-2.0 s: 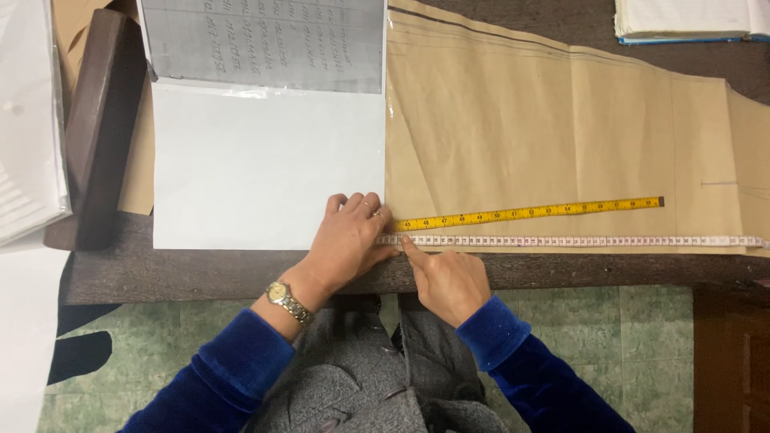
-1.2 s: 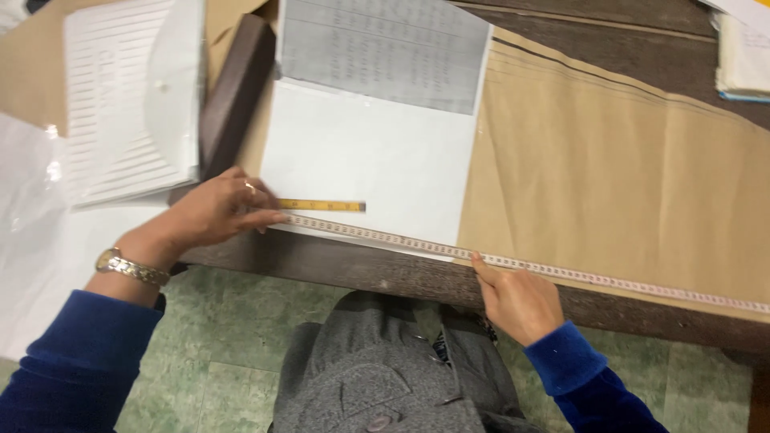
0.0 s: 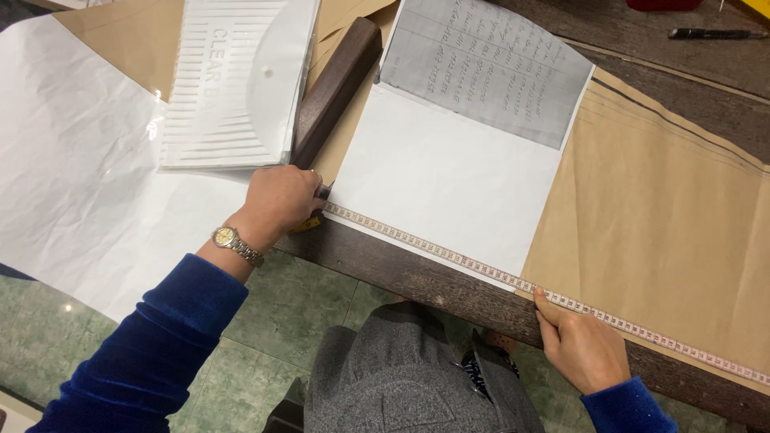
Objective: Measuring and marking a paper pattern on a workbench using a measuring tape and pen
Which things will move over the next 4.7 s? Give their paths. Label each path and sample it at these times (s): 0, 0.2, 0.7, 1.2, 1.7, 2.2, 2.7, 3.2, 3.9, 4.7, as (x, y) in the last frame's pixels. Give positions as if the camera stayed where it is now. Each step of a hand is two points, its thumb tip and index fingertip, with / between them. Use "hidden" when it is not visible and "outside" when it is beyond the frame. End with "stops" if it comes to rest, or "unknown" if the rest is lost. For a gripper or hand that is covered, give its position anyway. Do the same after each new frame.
measuring tape: (525, 286) (526, 287) (524, 289) (523, 290) (519, 289) (540, 298) (519, 288) (524, 290) stops
left hand: (323, 205)/(305, 195) (322, 206)/(304, 196) (309, 205)/(295, 199) (301, 205)/(282, 198) (260, 183)/(233, 174) (513, 329)/(537, 287) (407, 270)/(396, 223) (345, 215)/(335, 201) (335, 213)/(321, 207) (332, 216)/(317, 210)

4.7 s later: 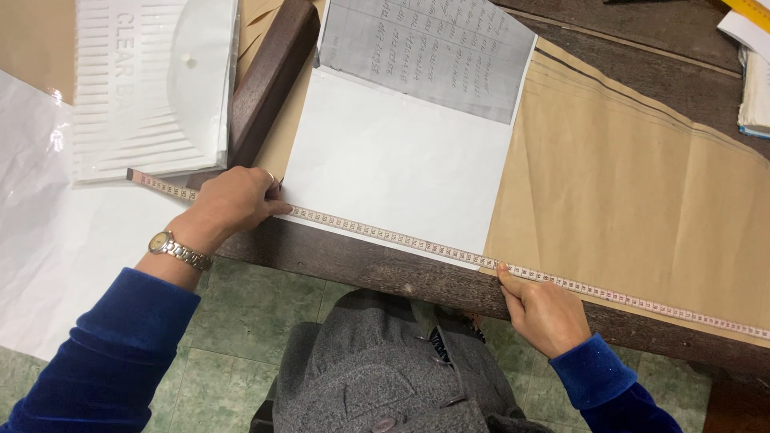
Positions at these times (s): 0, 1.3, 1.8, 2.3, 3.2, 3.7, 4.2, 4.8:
measuring tape: (491, 263) (680, 313) hidden hidden (508, 270) (519, 279) (522, 283) (527, 284)
black pen: outside outside outside (628, 31) (301, 205) (275, 185) (273, 185) (279, 192)

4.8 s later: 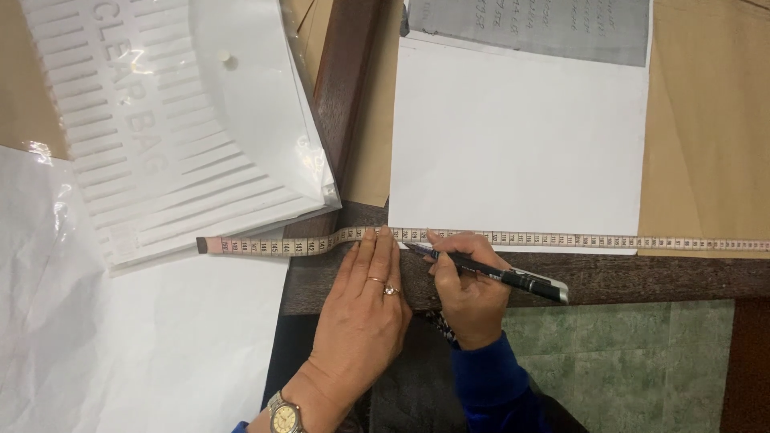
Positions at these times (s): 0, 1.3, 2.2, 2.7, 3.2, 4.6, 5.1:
measuring tape: (590, 241) (591, 240) (592, 247) (592, 247) (587, 242) (704, 250) (677, 258)
black pen: (488, 272) (490, 266) outside outside outside outside outside
brown and white paper pattern: (698, 123) (698, 123) (698, 123) (698, 123) (698, 123) outside outside
right hand: (445, 254)/(436, 251) (444, 254)/(436, 251) (600, 246)/(577, 229) outside/(749, 189) outside outside outside

